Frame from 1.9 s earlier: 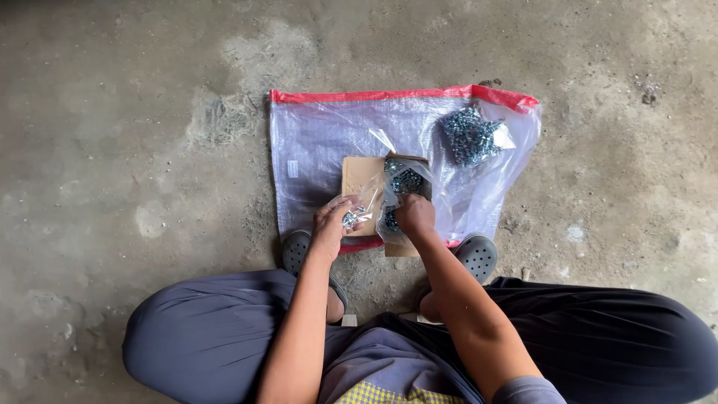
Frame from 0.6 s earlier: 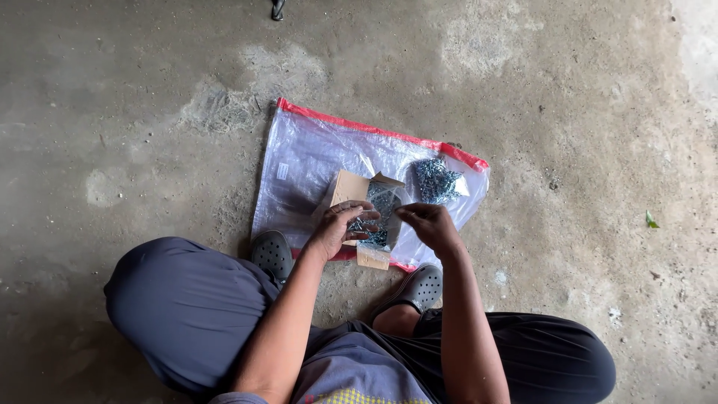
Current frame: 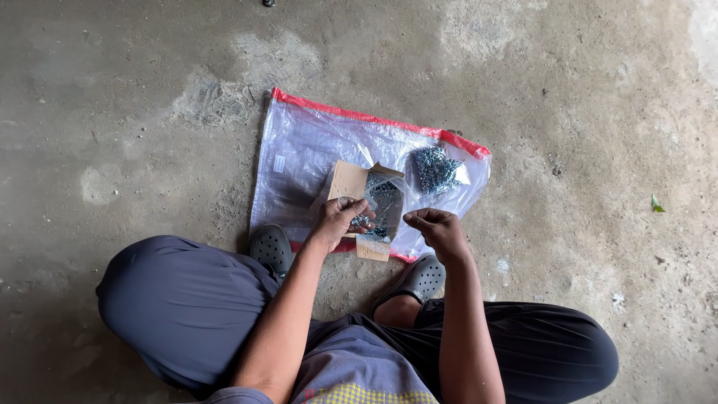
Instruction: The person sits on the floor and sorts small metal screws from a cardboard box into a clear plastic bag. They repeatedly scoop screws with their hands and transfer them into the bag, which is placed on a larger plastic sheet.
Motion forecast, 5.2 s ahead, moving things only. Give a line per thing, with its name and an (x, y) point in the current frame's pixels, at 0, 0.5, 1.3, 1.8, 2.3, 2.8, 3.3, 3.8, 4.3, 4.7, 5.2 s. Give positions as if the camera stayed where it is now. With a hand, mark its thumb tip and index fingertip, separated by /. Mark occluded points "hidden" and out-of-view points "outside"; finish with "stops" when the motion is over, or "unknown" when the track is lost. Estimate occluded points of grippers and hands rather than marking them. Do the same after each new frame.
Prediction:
small clear plastic bag of screws: (363, 218) (366, 219) (372, 222) (376, 225) (355, 217) (350, 212) (346, 210) (346, 211) (344, 210) (344, 204) (343, 201)
left hand: (369, 201)/(368, 207) (375, 211)/(371, 206) (382, 214)/(379, 209) (382, 215)/(379, 211) (356, 197)/(364, 196) (350, 189)/(361, 188) (348, 190)/(356, 188) (346, 192)/(355, 189) (344, 193)/(352, 190) (343, 187)/(351, 184) (341, 184)/(349, 183)
right hand: (405, 216)/(408, 219) (417, 212)/(423, 211) (412, 224)/(404, 212) (414, 218)/(413, 203) (390, 228)/(388, 218) (362, 235)/(370, 229) (380, 219)/(379, 216) (422, 213)/(395, 198) (418, 211)/(394, 197) (369, 217)/(369, 218) (370, 216)/(369, 213)

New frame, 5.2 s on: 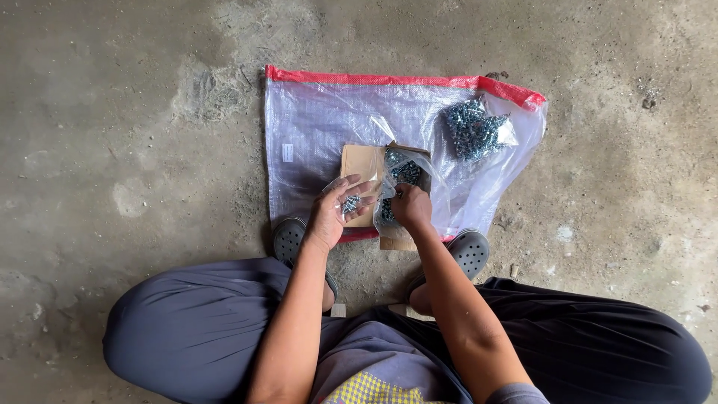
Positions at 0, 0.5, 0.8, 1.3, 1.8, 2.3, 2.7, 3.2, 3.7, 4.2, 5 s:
small clear plastic bag of screws: (351, 200) (349, 202) (348, 206) (349, 208) (346, 210) (349, 206) (351, 212) (348, 216) (350, 210) (359, 217) (373, 235)
left hand: (346, 182)/(357, 176) (342, 184)/(354, 177) (343, 189)/(356, 181) (343, 190)/(356, 183) (340, 192)/(353, 186) (342, 188)/(355, 182) (345, 193)/(359, 185) (341, 199)/(355, 191) (347, 197)/(357, 188) (362, 200)/(370, 192) (375, 218)/(388, 208)
right hand: (396, 196)/(394, 192) (391, 198)/(396, 199) (388, 200)/(396, 203) (397, 203)/(395, 202) (388, 196)/(394, 201) (397, 194)/(398, 197) (424, 204)/(417, 204) (398, 192)/(399, 195) (398, 196)/(398, 200) (441, 197)/(434, 190) (419, 220)/(413, 215)

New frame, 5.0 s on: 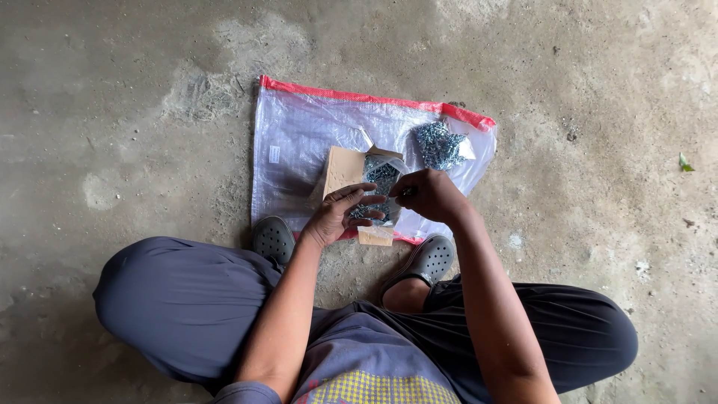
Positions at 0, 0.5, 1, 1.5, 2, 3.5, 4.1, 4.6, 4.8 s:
small clear plastic bag of screws: (361, 208) (371, 212) (367, 210) (349, 206) (343, 192) (336, 195) (331, 200) (336, 198) (337, 200)
left hand: (364, 191)/(375, 185) (358, 188)/(377, 182) (354, 189)/(371, 181) (344, 183)/(361, 181) (338, 171)/(355, 172) (327, 176)/(344, 174) stops
right hand: (400, 199)/(395, 194) (398, 203)/(386, 196) (397, 199)/(389, 182) (365, 217)/(370, 204) (368, 200)/(377, 206) (369, 204)/(367, 207) (360, 214)/(367, 213) (388, 199)/(382, 197) (396, 201)/(386, 193)

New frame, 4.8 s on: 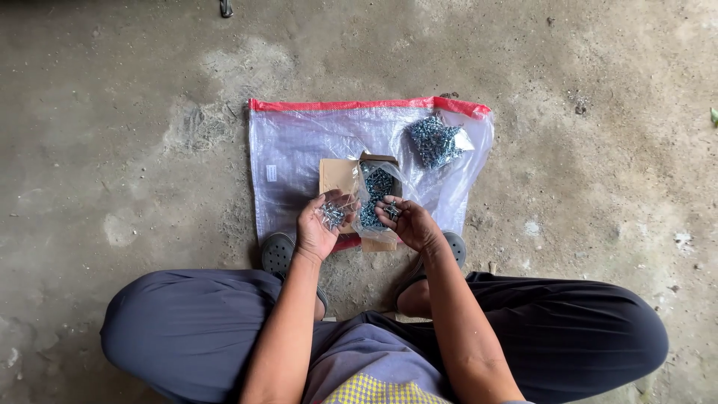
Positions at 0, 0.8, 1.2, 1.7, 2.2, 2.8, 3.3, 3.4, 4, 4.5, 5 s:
small clear plastic bag of screws: (333, 212) (334, 220) (347, 224) (354, 228) (358, 227) (356, 229) (359, 228) (358, 229) (344, 220) (333, 213) (335, 213)
left hand: (322, 195)/(340, 190) (333, 205)/(340, 195) (345, 207)/(357, 196) (348, 209)/(365, 199) (351, 207)/(369, 200) (351, 208)/(371, 199) (350, 206)/(372, 198) (348, 207)/(371, 198) (332, 200)/(354, 192) (319, 192)/(341, 188) (317, 192)/(341, 190)
right hand: (397, 205)/(385, 198) (399, 203)/(385, 193) (398, 199)/(389, 194) (386, 218)/(376, 216) (401, 201)/(394, 195) (388, 219)/(383, 210) (386, 221)/(375, 206) (388, 222)/(376, 205) (386, 196)/(382, 181) (369, 221)/(376, 218) (383, 206)/(382, 201)

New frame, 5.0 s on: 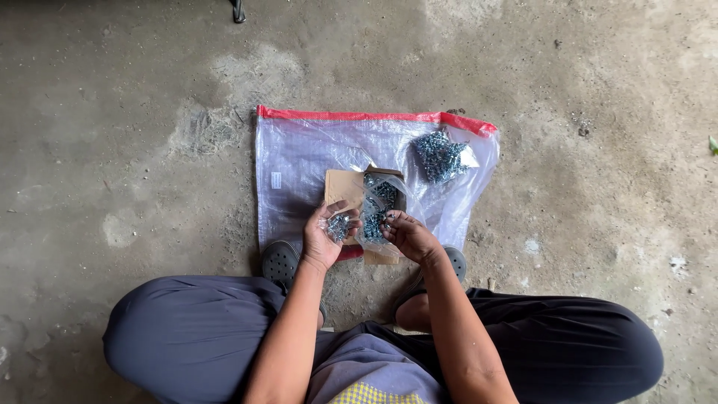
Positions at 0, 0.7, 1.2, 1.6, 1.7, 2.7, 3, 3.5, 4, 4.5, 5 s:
right hand: (387, 219)/(386, 215) (414, 206)/(397, 215) (374, 234)/(381, 231) (377, 236)/(381, 233) (378, 234)/(381, 234) (365, 231)/(375, 226) (362, 234)/(374, 228) (366, 237)/(369, 232) (386, 223)/(387, 227) (407, 219)/(400, 217) (387, 218)/(390, 224)

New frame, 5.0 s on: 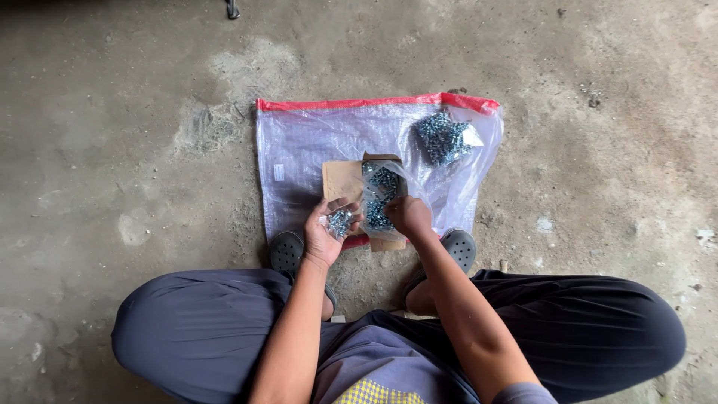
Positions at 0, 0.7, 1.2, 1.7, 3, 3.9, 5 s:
small clear plastic bag of screws: (339, 221) (346, 216) (360, 212) (358, 218) (355, 212) (354, 202) (338, 206)
left hand: (324, 200)/(346, 198) (341, 197)/(351, 192) (353, 198)/(367, 192) (355, 197)/(368, 191) (338, 201)/(356, 193) (348, 192)/(359, 182) (334, 200)/(339, 184)
right hand: (388, 205)/(391, 210) (397, 205)/(398, 209) (393, 188)/(387, 187) (396, 181)/(390, 180) (400, 163)/(399, 172) (369, 219)/(373, 221) (407, 197)/(383, 191)

